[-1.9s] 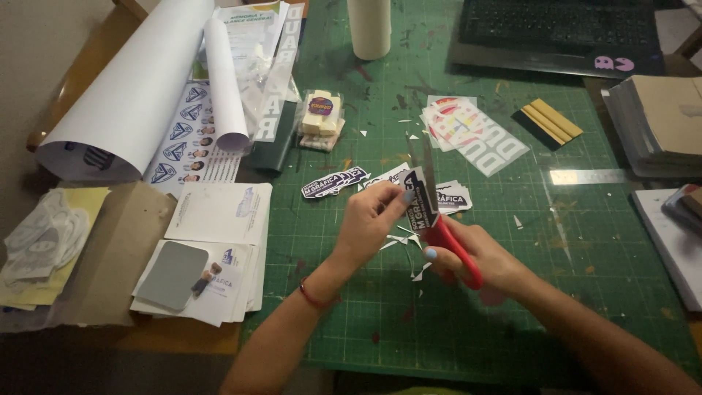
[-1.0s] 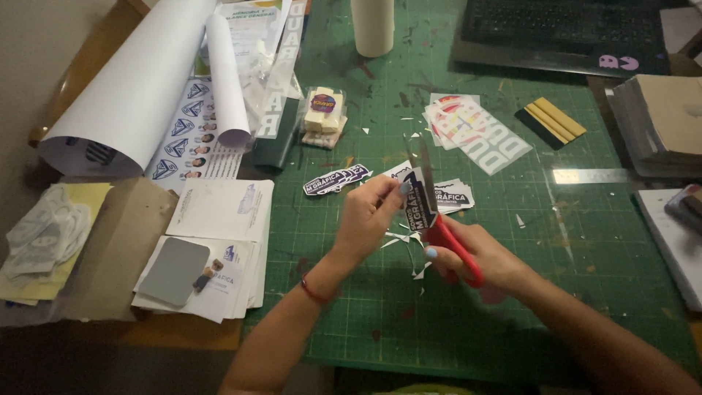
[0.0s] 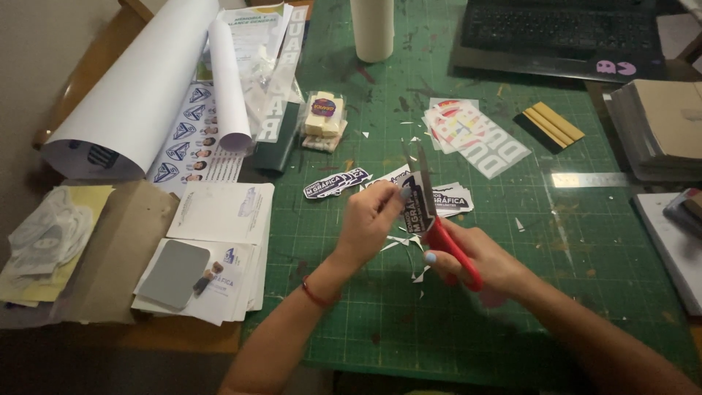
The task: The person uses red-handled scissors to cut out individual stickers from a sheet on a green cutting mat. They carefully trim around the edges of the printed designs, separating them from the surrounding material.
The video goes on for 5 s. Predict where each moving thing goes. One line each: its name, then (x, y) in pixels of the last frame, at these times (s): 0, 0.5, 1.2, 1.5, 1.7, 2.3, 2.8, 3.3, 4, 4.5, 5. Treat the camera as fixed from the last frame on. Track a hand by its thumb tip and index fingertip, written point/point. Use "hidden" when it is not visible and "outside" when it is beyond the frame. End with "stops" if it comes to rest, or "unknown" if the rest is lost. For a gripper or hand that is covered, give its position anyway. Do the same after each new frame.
left hand: (406, 195)/(408, 207) (405, 195)/(407, 207) (408, 196)/(407, 211) (409, 195)/(408, 213) (406, 194)/(407, 211) (410, 199)/(413, 204) (408, 196)/(413, 201) (405, 195)/(411, 202) (408, 196)/(412, 205) (416, 206)/(418, 217) (412, 201)/(415, 211)

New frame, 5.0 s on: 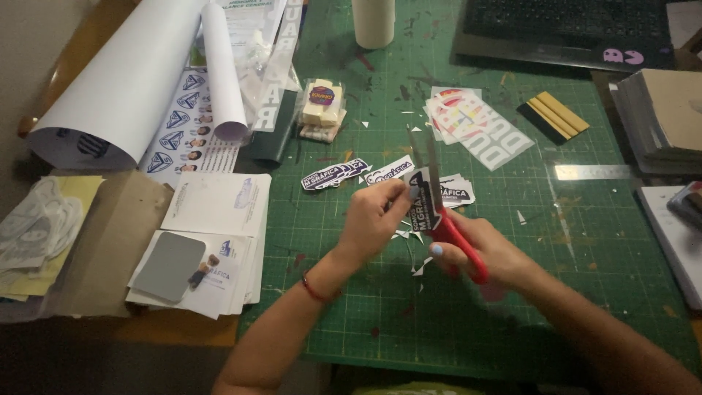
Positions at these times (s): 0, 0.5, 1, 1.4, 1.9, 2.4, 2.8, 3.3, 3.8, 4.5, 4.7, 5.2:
dark GRÁFICA sticker with white border: (422, 200) (403, 198) (421, 209) (426, 207) (397, 189) (389, 186) (391, 181) (387, 170) (383, 169) (381, 170) (404, 190) (412, 191)
left hand: (413, 193)/(415, 203) (403, 183)/(408, 193) (417, 197)/(423, 210) (421, 197)/(427, 205) (404, 179)/(408, 184) (399, 182)/(397, 179) (401, 188)/(394, 179) (382, 168)/(375, 174) (374, 165)/(372, 176) (363, 157)/(372, 178) (392, 176)/(390, 196) (394, 178)/(397, 199)
right hand: (433, 247)/(429, 245) (435, 257)/(432, 249) (435, 248)/(427, 247) (429, 250)/(427, 250) (432, 256)/(433, 249) (441, 257)/(441, 248) (444, 251)/(442, 242) (445, 253)/(443, 243) (447, 254)/(446, 244) (444, 263)/(447, 252) (441, 263)/(439, 249) (434, 260)/(433, 250)

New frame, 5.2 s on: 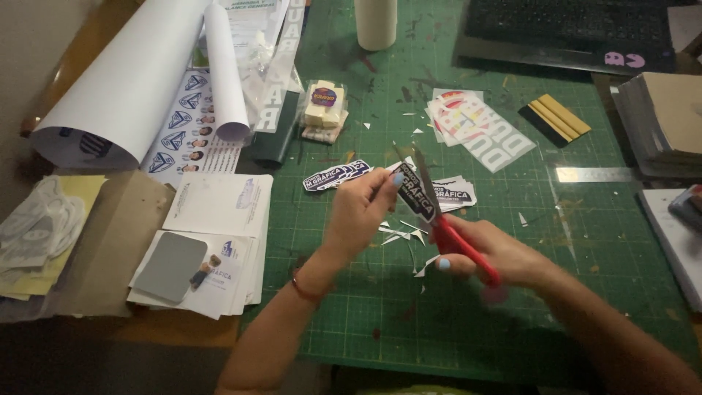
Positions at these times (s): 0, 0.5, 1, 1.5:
red-handled scissors: (439, 222) (438, 220) (438, 217) (457, 201)
dark GRÁFICA sticker with white border: (414, 192) (414, 190) (404, 184) (327, 169)
left hand: (395, 179)/(399, 200) (398, 182)/(403, 200) (386, 184)/(398, 182) (304, 172)/(307, 161)
right hand: (436, 261)/(434, 251) (431, 262)/(428, 253) (434, 258)/(434, 252) (457, 237)/(447, 234)

